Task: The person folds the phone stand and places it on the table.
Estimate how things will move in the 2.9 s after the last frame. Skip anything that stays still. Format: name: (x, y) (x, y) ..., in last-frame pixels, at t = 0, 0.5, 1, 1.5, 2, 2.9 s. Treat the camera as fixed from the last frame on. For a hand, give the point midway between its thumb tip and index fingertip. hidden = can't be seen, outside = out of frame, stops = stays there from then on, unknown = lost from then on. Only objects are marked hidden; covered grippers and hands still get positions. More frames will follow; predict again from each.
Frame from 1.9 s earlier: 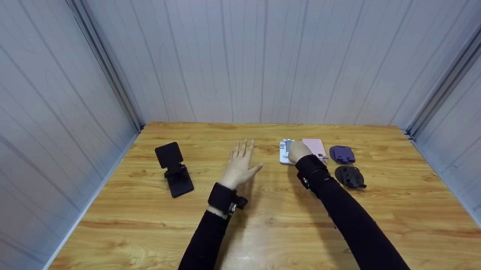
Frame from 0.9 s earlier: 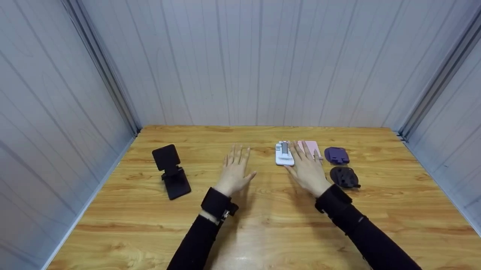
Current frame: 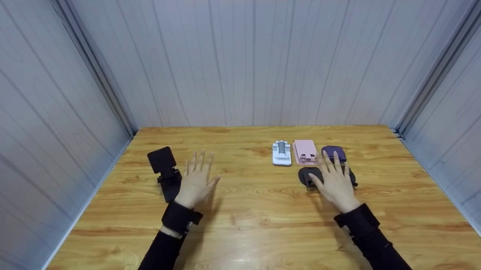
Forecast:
black rectangular folding phone stand: (167, 174) (167, 174) (167, 174) (168, 174) (170, 173) (201, 169)
left hand: (213, 162) (184, 150) (158, 149) (151, 156) (154, 155) (187, 149)

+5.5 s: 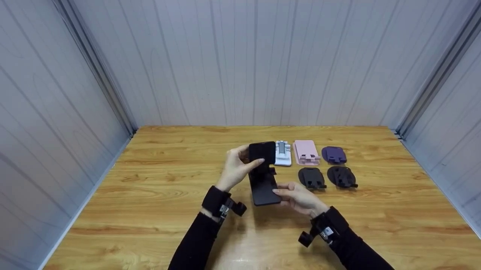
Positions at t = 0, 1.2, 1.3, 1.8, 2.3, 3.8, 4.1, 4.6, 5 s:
black rectangular folding phone stand: (264, 173) (267, 173) (268, 173) (272, 175) (277, 177) (282, 168) stops
left hand: (260, 153) (255, 145) (257, 146) (264, 153) (269, 166) (268, 165) (268, 167) (268, 170) (267, 172)
right hand: (267, 188) (271, 186) (272, 186) (274, 184) (278, 180) (290, 170) (292, 173) (287, 173) (287, 174)

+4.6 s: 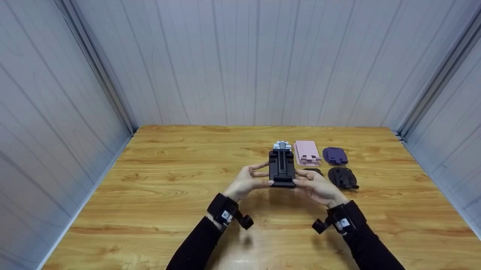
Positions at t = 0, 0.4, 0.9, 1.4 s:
black rectangular folding phone stand: (282, 169) (281, 170) (285, 181) (285, 184)
left hand: (268, 171) (268, 172) (261, 172) (247, 176)
right hand: (288, 174) (288, 175) (294, 182) (293, 184)

